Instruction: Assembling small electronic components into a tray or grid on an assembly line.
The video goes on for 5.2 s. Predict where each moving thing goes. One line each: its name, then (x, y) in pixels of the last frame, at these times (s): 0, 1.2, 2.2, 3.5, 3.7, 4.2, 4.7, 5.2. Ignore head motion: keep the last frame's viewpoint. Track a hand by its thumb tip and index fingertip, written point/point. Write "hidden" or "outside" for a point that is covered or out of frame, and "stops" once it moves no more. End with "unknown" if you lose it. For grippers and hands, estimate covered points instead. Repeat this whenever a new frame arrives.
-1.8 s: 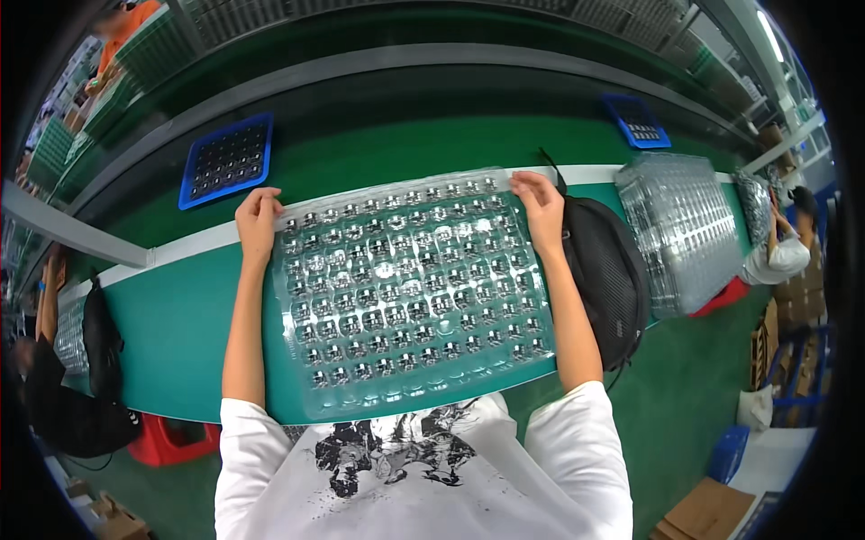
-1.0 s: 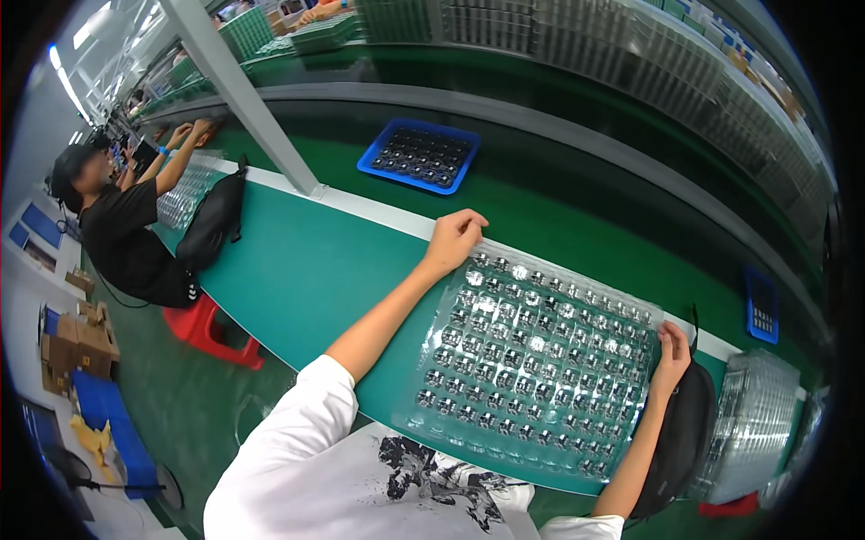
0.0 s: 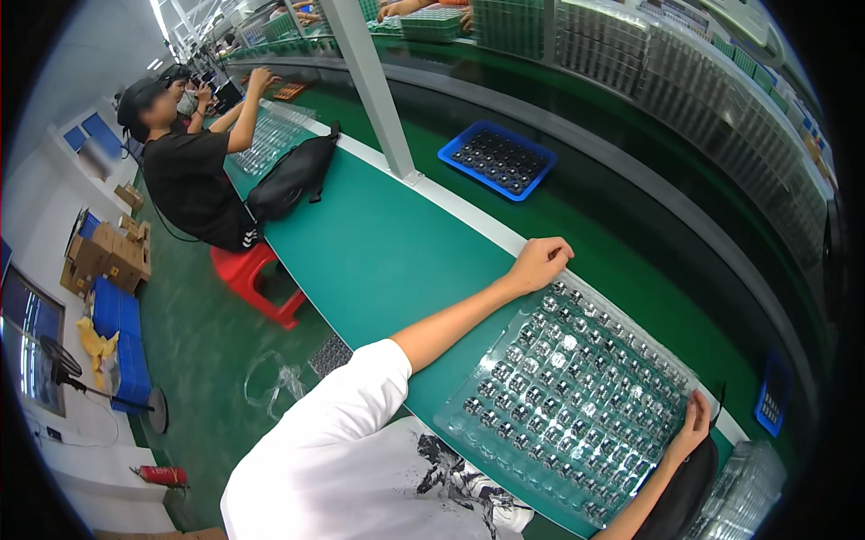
bunch of small round circuit boards: hidden hidden hidden hidden hidden (635, 525) (622, 511) hidden
left hand: (565, 251)/(568, 256) (556, 236)/(561, 244) (521, 225)/(527, 230) (587, 446)/(591, 444) (550, 508)/(568, 505) (563, 508)/(579, 511) (578, 496)/(587, 490) (609, 477)/(612, 470)
right hand: (693, 405)/(697, 392) (684, 414)/(693, 395) (670, 408)/(683, 392) (604, 522)/(615, 515) (582, 527)/(595, 517) (651, 521)/(644, 516) (623, 514)/(629, 512) (637, 507)/(639, 499)

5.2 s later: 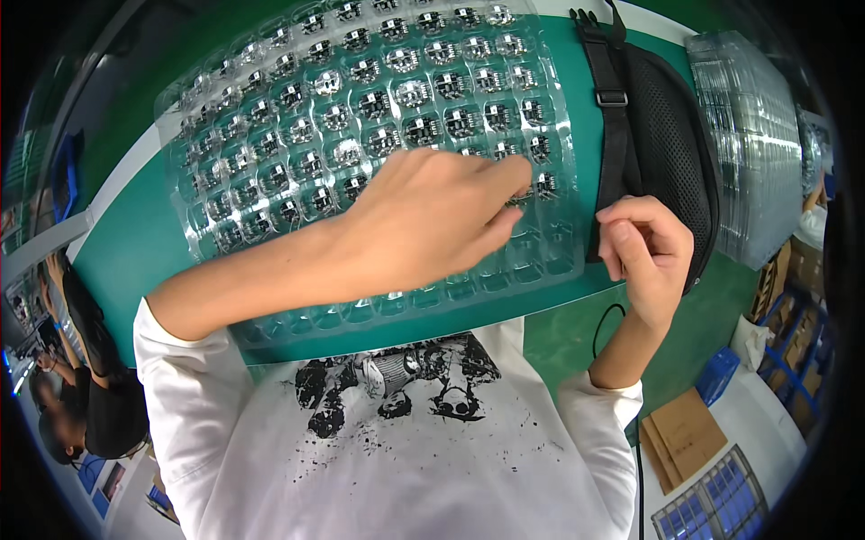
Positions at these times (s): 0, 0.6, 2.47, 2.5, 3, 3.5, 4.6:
bunch of small round circuit boards: hidden (445, 186) (385, 176) (384, 176) hidden hidden (333, 242)
bunch of small round circuit boards: hidden hidden (564, 251) (563, 251) hidden hidden (496, 266)
left hand: (505, 224)/(496, 210) (513, 149)/(477, 187) (418, 170)/(422, 197) (434, 201)/(432, 219) (471, 239)/(463, 233) (367, 158)/(350, 202) (313, 159)/(351, 233)
right hand: (609, 228)/(600, 213) (569, 205)/(566, 190) (541, 245)/(536, 238) (510, 271)/(518, 252) (493, 266)/(499, 260) (546, 163)/(543, 198) (484, 219)/(461, 261)

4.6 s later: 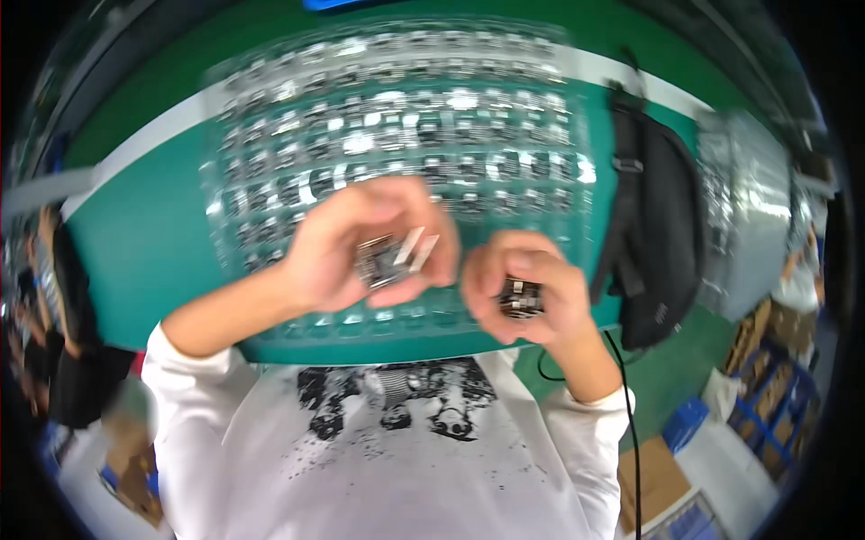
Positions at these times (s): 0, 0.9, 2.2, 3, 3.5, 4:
bunch of small round circuit boards: (392, 258) hidden hidden (214, 337) (231, 342) (211, 329)
bunch of small round circuit boards: (520, 297) (458, 283) (383, 289) (348, 297) (353, 277) hidden
left hand: (388, 180)/(407, 252) (352, 303)/(353, 303) (309, 333)/(306, 319) (246, 347)/(253, 349) (255, 343)/(263, 346) (235, 340)/(238, 346)
right hand: (517, 256)/(490, 289) (425, 264)/(423, 260) (359, 272)/(353, 260) (314, 318)/(303, 303) (317, 308)/(344, 306) (292, 284)/(289, 271)

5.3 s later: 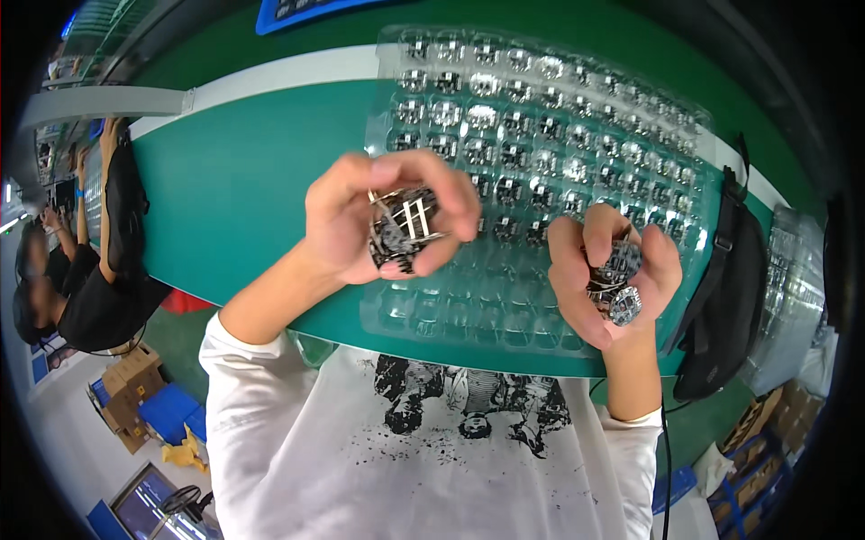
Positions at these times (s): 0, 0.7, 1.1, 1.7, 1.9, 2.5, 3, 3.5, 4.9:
bunch of small round circuit boards: (403, 227) outside (594, 8) (578, 68) (603, 118) (603, 133) (611, 112) (560, 92) (563, 98)
bunch of small round circuit boards: (615, 281) (680, 92) (657, 81) (729, 80) (680, 79) (655, 93) hidden hidden hidden
left hand: (368, 153)/(448, 208) outside outside outside/(616, 34) (585, 44)/(634, 88) (589, 61)/(631, 89) (591, 52)/(646, 87) (551, 17)/(592, 54) (547, 32)/(601, 72)
right hand: (665, 225)/(585, 257) (706, 34)/(652, 24) (666, 23)/(633, 33) (747, 39)/(712, 22) (692, 40)/(661, 34) (624, 71)/(620, 55) (688, 42)/(649, 40) (593, 34)/(566, 28) (630, 61)/(615, 31)

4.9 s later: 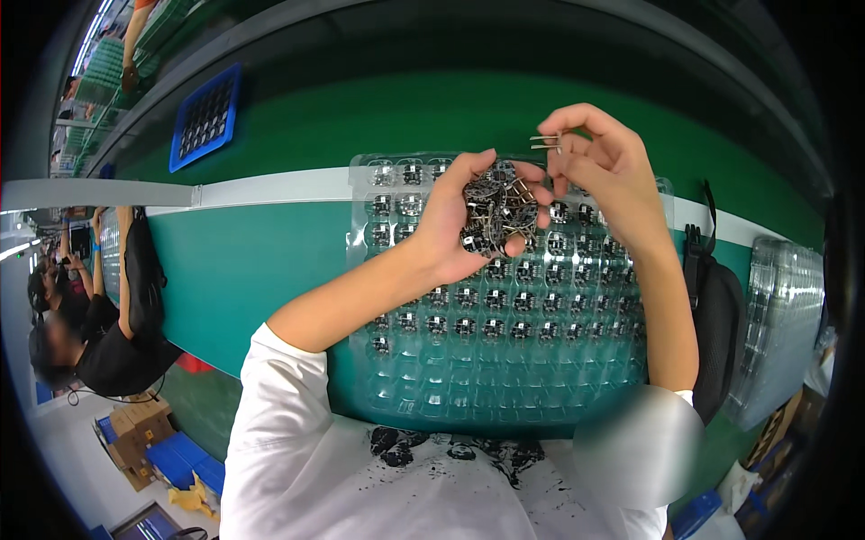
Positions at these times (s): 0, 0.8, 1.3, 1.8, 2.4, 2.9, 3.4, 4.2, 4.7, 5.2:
bunch of small round circuit boards: (499, 208) (489, 191) (481, 186) (471, 189) (476, 204) (474, 201) (471, 202) (475, 200) (505, 226) (501, 225)
small round circuit board with pins: (551, 142) hidden hidden (635, 356) (644, 341) (636, 352) (636, 353) (642, 326) hidden hidden
small round circuit board with pins: hidden hidden hidden hidden hidden hidden hidden hidden (545, 262) (689, 313)
left hand: (482, 146)/(532, 175) (463, 132)/(512, 152) (460, 134)/(506, 145) (450, 124)/(496, 142) (457, 127)/(474, 159) (462, 123)/(506, 144) (457, 125)/(504, 143) (455, 123)/(504, 143) (483, 149)/(539, 182) (482, 146)/(534, 179)
right hand: (556, 161)/(541, 135) (564, 139)/(554, 138) (678, 281)/(660, 262) (648, 366)/(657, 349) (659, 327)/(660, 325) (638, 365)/(646, 352) (642, 357)/(647, 358) (648, 345)/(647, 331) (539, 279)/(551, 262) (690, 326)/(694, 323)

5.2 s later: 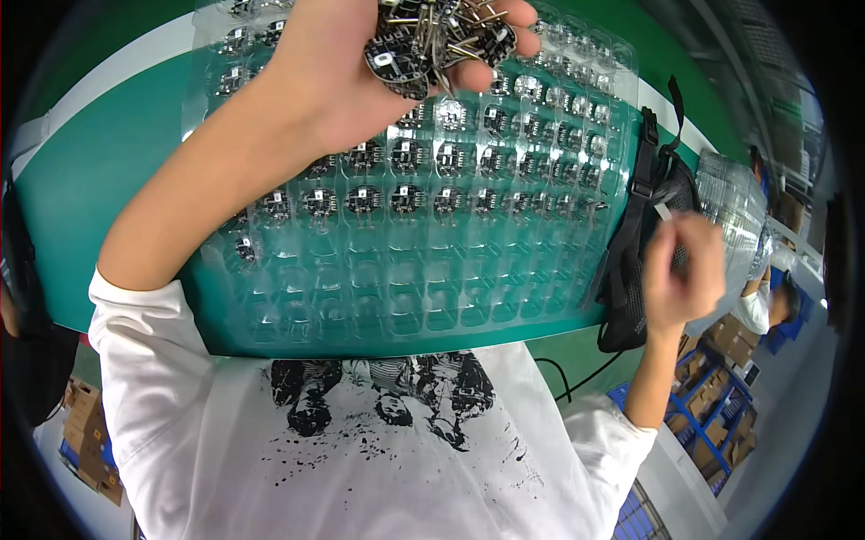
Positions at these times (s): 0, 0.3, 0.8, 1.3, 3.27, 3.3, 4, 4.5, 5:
bunch of small round circuit boards: (432, 38) (423, 43) (438, 52) (451, 60) (456, 71) (460, 73) (453, 75) (457, 89) (456, 71)
small round circuit board with pins: (665, 204) (592, 209) hidden hidden hidden hidden hidden hidden hidden
small round circuit board with pins: (495, 42) (483, 46) (495, 73) (516, 85) (608, 215) (603, 220) hidden hidden hidden
small round circuit board with pins: hidden hidden hidden hidden (503, 89) (506, 91) (499, 95) (490, 114) (560, 224)
left hand: outside outside outside outside/(513, 19) outside/(501, 37) outside/(504, 39) outside/(495, 33) outside/(506, 48) outside/(497, 33)
right hand: (665, 220)/(674, 217) (588, 234)/(595, 234) (543, 192)/(545, 155) (531, 108)/(513, 106) (614, 209)/(604, 186) (618, 225)/(607, 204) (562, 220)/(566, 196) (500, 138)/(504, 123) (586, 233)/(579, 217)

